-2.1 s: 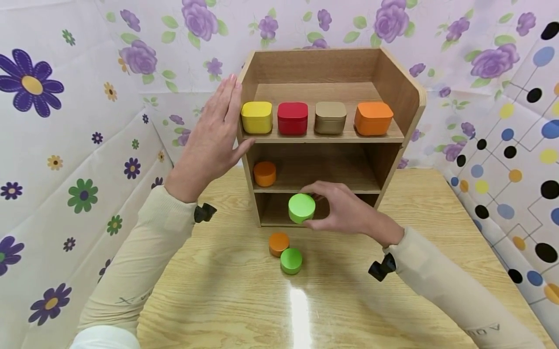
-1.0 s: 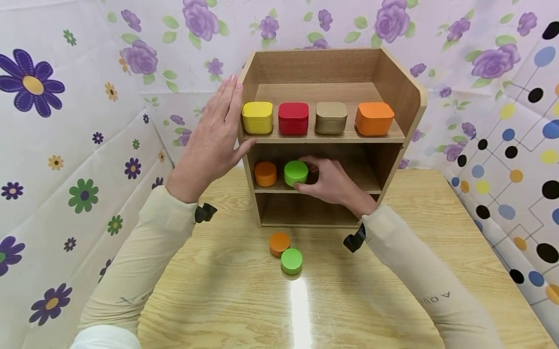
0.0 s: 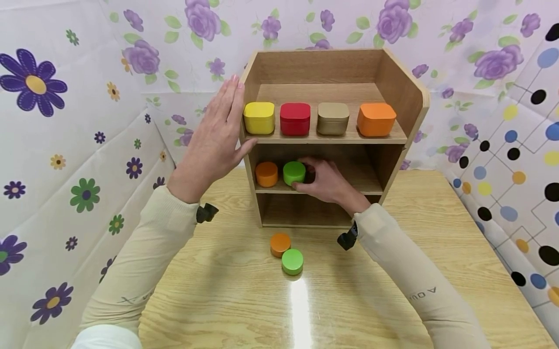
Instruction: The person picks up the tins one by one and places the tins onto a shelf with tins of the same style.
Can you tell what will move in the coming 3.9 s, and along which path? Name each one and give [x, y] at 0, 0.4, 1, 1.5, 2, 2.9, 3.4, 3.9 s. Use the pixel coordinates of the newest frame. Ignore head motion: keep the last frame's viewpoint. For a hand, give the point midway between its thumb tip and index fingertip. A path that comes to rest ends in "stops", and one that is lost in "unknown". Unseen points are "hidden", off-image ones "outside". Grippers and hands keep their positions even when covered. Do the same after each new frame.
right hand: [291, 175] [293, 173] [308, 183] [309, 208] [303, 236] [292, 258] stops

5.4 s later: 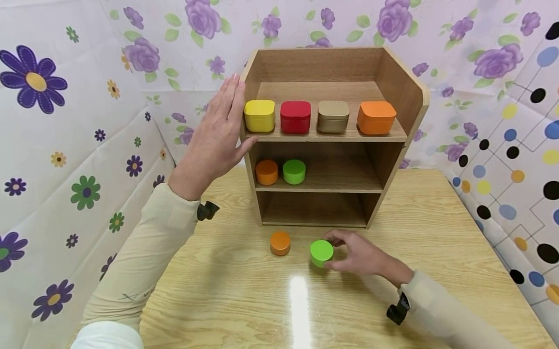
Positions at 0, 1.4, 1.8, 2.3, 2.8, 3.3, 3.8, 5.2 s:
round green tin: [321, 254] [336, 211] [334, 195] [329, 177] [326, 173] stops
right hand: [317, 252] [333, 213] [331, 197] [327, 179] [324, 174] [321, 173] [324, 172] [300, 216]

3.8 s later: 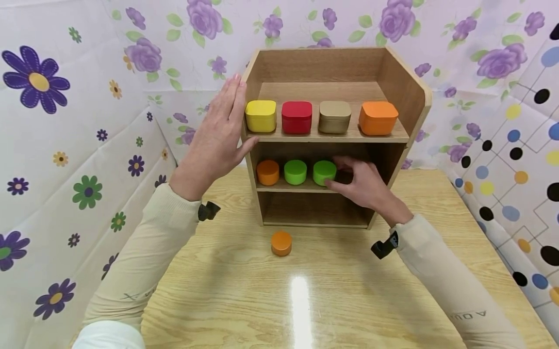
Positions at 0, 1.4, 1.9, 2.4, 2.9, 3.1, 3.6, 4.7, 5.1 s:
round orange tin: [281, 243] [281, 243] [281, 243] [281, 243] [281, 242] [281, 243] [286, 242] [321, 227] [339, 220]
right hand: [325, 172] [301, 217] [288, 231] [281, 240] [278, 241] [278, 241] [282, 240] [315, 226] [333, 220]

